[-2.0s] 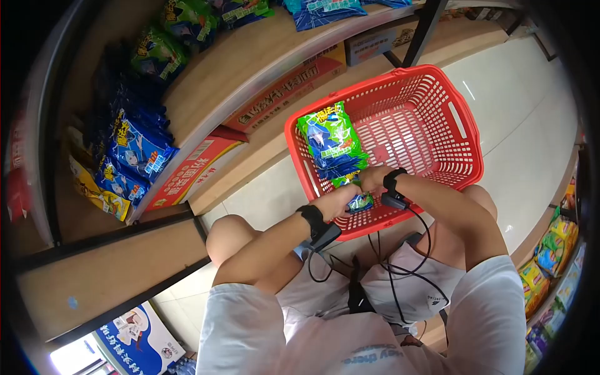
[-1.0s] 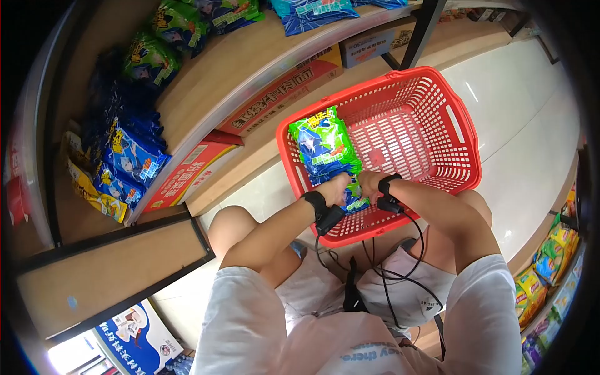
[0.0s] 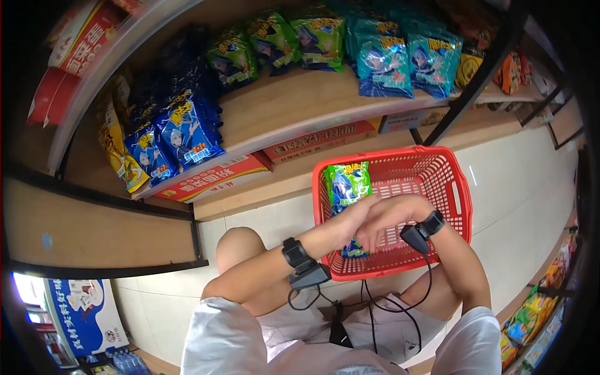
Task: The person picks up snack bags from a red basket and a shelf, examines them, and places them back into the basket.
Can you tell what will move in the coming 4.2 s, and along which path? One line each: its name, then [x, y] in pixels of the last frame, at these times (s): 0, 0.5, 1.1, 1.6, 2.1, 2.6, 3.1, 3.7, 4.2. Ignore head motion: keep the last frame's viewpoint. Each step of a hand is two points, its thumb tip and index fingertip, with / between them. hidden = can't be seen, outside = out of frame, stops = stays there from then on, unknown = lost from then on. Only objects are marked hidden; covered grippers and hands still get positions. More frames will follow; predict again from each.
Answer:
green and blue snack bag: [274, 42] [274, 42] [273, 43] [321, 75] [390, 185] [381, 245] [364, 244] [361, 250] [361, 251]
left hand: [377, 196]/[388, 215] [275, 71]/[276, 65] [258, 64]/[273, 61] [293, 73]/[277, 65] [378, 183]/[365, 169] [363, 241]/[360, 244] [355, 232]/[354, 235] [363, 232]/[360, 237] [355, 225]/[353, 237]
right hand: [361, 236]/[361, 243] [335, 122]/[327, 115] [293, 52]/[290, 50] [338, 92]/[340, 75] [416, 185]/[407, 182] [393, 241]/[396, 238] [373, 242]/[378, 240] [368, 237]/[372, 236] [365, 240]/[367, 244]

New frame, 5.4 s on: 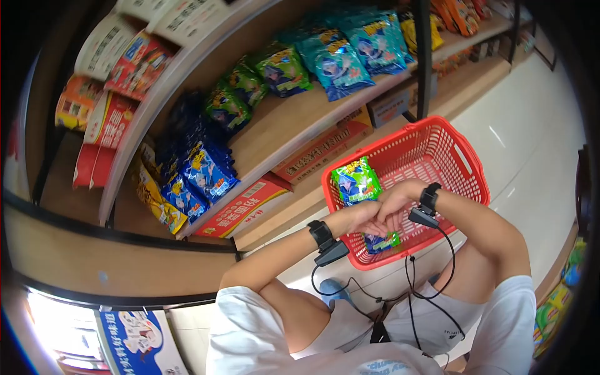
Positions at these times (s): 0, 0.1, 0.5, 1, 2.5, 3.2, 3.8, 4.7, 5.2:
green and blue snack bag: [283, 70] [283, 70] [283, 70] [288, 66] [313, 117] [355, 197] [379, 231] stops
left hand: [387, 209]/[391, 223] [379, 195]/[384, 213] [256, 74]/[261, 73] [262, 77]/[259, 69] [283, 119]/[279, 102] [342, 190]/[338, 186] [366, 222]/[365, 221] [374, 225]/[375, 228] [379, 228]/[380, 229]
right hand: [378, 224]/[386, 230] [373, 212]/[380, 217] [310, 103]/[308, 105] [281, 71]/[282, 69] [316, 112]/[321, 119] [363, 179]/[365, 187] [385, 215]/[390, 223] [383, 223]/[387, 228] [388, 225]/[394, 226]

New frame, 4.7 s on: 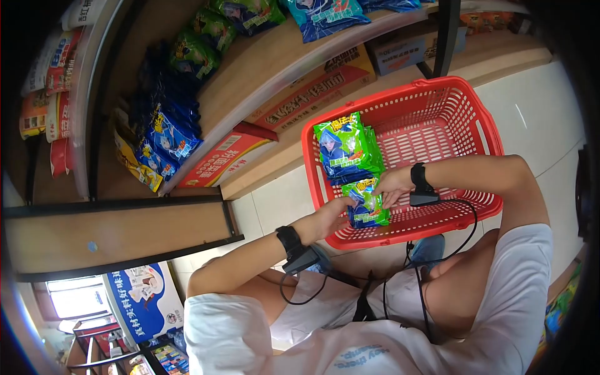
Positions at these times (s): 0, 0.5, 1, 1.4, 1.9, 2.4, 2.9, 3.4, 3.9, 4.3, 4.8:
green and blue snack bag: [193, 58] [193, 58] [193, 58] [193, 58] [193, 58] [193, 58] [193, 58] [189, 52] [233, 82] [337, 196] [361, 205]
left hand: [356, 201]/[360, 200] [363, 203]/[366, 202] [359, 197]/[358, 200] [362, 196]/[362, 201] [276, 142]/[304, 149] [173, 93]/[183, 90] [161, 78]/[188, 61] [162, 77]/[191, 64] [208, 93]/[214, 86] [316, 192]/[317, 181] [350, 203]/[352, 197]
right hand: [371, 195]/[378, 199] [377, 198]/[385, 199] [369, 210]/[359, 193] [366, 213]/[355, 196] [282, 176]/[290, 173] [191, 77]/[194, 77] [192, 61]/[191, 59] [196, 61]/[201, 49] [226, 89]/[236, 81] [351, 186]/[359, 185] [372, 199]/[375, 205]

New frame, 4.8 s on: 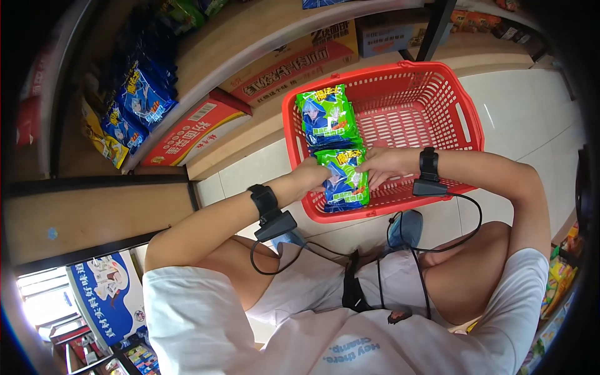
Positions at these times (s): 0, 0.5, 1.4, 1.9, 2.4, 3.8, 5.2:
left hand: [333, 175]/[334, 169] [338, 176]/[339, 173] [339, 183]/[338, 181] [342, 173]/[337, 174] [332, 157]/[329, 164] outside outside
right hand: [357, 169]/[359, 178] [352, 170]/[357, 178] [350, 171]/[360, 178] [350, 177]/[358, 176] [343, 176]/[337, 166] outside outside

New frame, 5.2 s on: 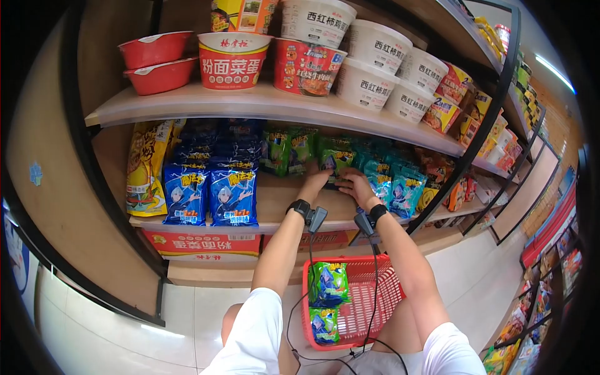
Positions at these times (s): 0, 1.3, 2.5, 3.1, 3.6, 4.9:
green and blue snack bag: [337, 161] [373, 259] [332, 322] [328, 323] stops
left hand: [330, 168]/[322, 159] [376, 258]/[368, 251] [344, 317]/[340, 316] [334, 312]/[324, 316] [330, 308]/[320, 315] [365, 282]/[367, 294]
right hand: [346, 175]/[341, 170] [382, 258]/[379, 257] [336, 319]/[337, 322] [336, 326]/[336, 325] [338, 330]/[327, 319] [362, 296]/[360, 302]

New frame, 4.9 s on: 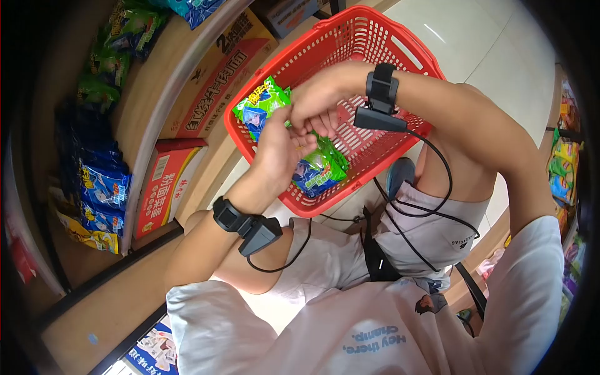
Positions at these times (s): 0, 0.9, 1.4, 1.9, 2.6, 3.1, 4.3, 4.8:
green and blue snack bag: [133, 30] [133, 30] [133, 30] [133, 30] [129, 27] [144, 53] [312, 163] [314, 163]
left hand: [287, 106]/[306, 121] [171, 25]/[181, 22] [140, 29]/[150, 25] [97, 90]/[107, 75] [104, 75]/[120, 62] [119, 81]/[125, 81] [280, 165]/[269, 161] [308, 173]/[290, 162]
right hand: [300, 130]/[311, 134] [186, 17]/[196, 28] [184, 13]/[186, 10] [134, 32]/[134, 22] [121, 41]/[131, 23] [117, 50]/[131, 37] [311, 144]/[330, 148] [321, 156]/[332, 154]

